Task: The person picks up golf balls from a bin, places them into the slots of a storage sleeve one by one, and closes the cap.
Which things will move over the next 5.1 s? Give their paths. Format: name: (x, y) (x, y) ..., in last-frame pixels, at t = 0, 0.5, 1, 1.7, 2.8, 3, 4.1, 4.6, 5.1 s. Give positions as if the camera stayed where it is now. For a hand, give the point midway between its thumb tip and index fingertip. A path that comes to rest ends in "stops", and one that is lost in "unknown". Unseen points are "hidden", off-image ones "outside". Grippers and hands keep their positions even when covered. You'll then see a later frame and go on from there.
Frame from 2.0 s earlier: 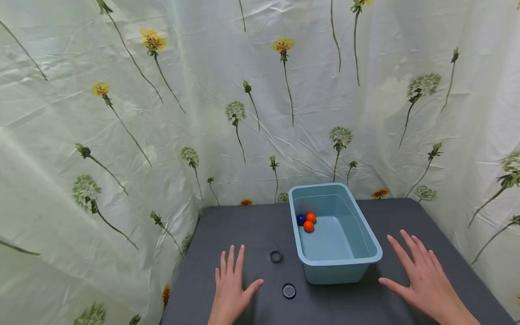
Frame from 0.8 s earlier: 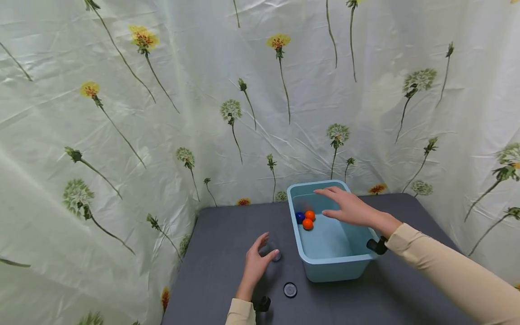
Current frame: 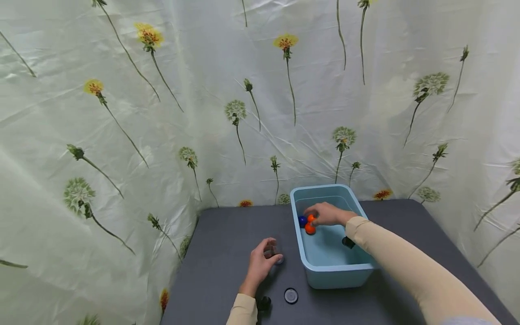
orange golf ball: (310, 229) (310, 228) (313, 237) (316, 231) (316, 223) (314, 223) (300, 238) (301, 242) (269, 257)
right hand: (306, 222) (308, 230) (312, 240) (313, 235) (312, 226) (310, 227) (297, 240) (296, 243) (301, 227)

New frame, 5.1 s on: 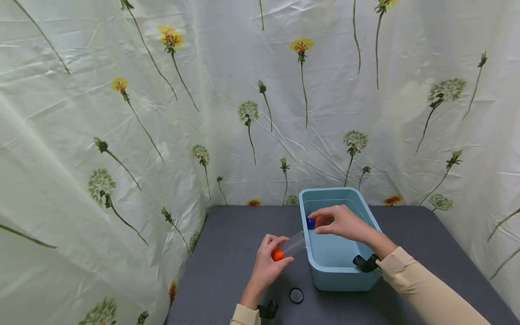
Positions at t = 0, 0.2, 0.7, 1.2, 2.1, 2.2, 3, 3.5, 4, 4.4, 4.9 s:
orange golf ball: (319, 221) (319, 221) (319, 221) (320, 221) (326, 231) (326, 230) (323, 218) (321, 214) (316, 221) (310, 230) (307, 236)
right hand: (310, 227) (313, 219) (316, 221) (318, 226) (324, 234) (325, 233) (320, 222) (319, 216) (314, 222) (308, 231) (304, 236)

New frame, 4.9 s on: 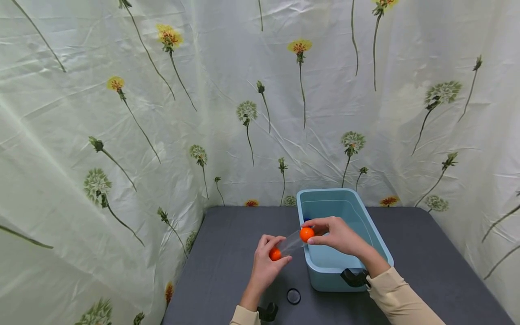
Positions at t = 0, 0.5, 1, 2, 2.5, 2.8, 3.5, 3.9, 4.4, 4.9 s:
orange golf ball: (307, 235) (304, 238) (285, 250) stops
blue golf ball: (306, 221) (306, 221) (306, 221) (306, 221) (306, 221) (308, 226) (310, 234) (314, 237) (318, 233) (319, 231)
right hand: (303, 236) (300, 239) (301, 240) (312, 220) (306, 225) (306, 227) (309, 236) (312, 238) (316, 236) (315, 233)

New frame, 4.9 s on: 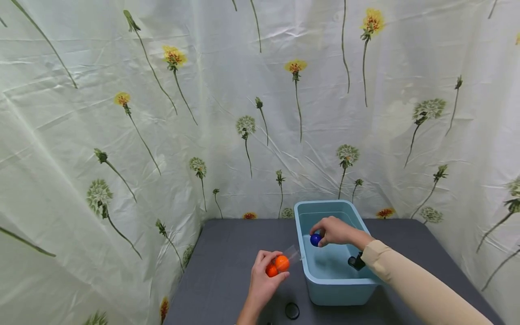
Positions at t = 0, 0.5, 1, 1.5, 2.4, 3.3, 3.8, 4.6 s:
clear plastic storage sleeve: (284, 262) (285, 261) (285, 262) (285, 262) (284, 266) (270, 264) (266, 266) (264, 269)
orange golf ball: (271, 270) (273, 270) (273, 271) (273, 271) (271, 275) (259, 274) (256, 276) (254, 279)
orange golf ball: (281, 263) (283, 263) (283, 263) (282, 264) (281, 267) (268, 266) (264, 267) (263, 270)
blue golf ball: (316, 239) (318, 239) (316, 242) (308, 246) (294, 259) (277, 256) (273, 257) (271, 260)
left hand: (283, 265) (285, 265) (286, 265) (285, 266) (284, 269) (270, 267) (266, 268) (264, 271)
right hand: (312, 243) (314, 242) (312, 244) (305, 249) (298, 256) (289, 291) (287, 317) (291, 318)

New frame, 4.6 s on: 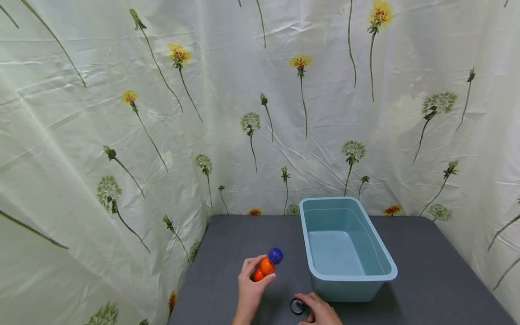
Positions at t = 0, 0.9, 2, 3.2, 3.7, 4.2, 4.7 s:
clear plastic storage sleeve: (269, 265) (271, 266) (277, 277) (282, 286) (288, 291) (289, 295) (290, 298)
orange golf ball: (259, 274) (261, 275) (266, 286) (271, 293) (275, 295) (274, 298) (276, 303)
orange golf ball: (267, 266) (270, 266) (276, 278) (281, 287) (286, 291) (286, 295) (289, 299)
blue golf ball: (275, 256) (278, 257) (285, 270) (292, 280) (298, 287) (300, 292) (301, 294)
round black cap: (297, 306) (297, 312) (298, 298) (308, 282) (310, 287) (310, 289) (310, 291)
left hand: (269, 267) (271, 267) (277, 279) (283, 287) (288, 293) (289, 297) (291, 300)
right hand: (295, 313) (292, 318) (291, 305) (298, 284) (301, 291) (301, 294) (300, 297)

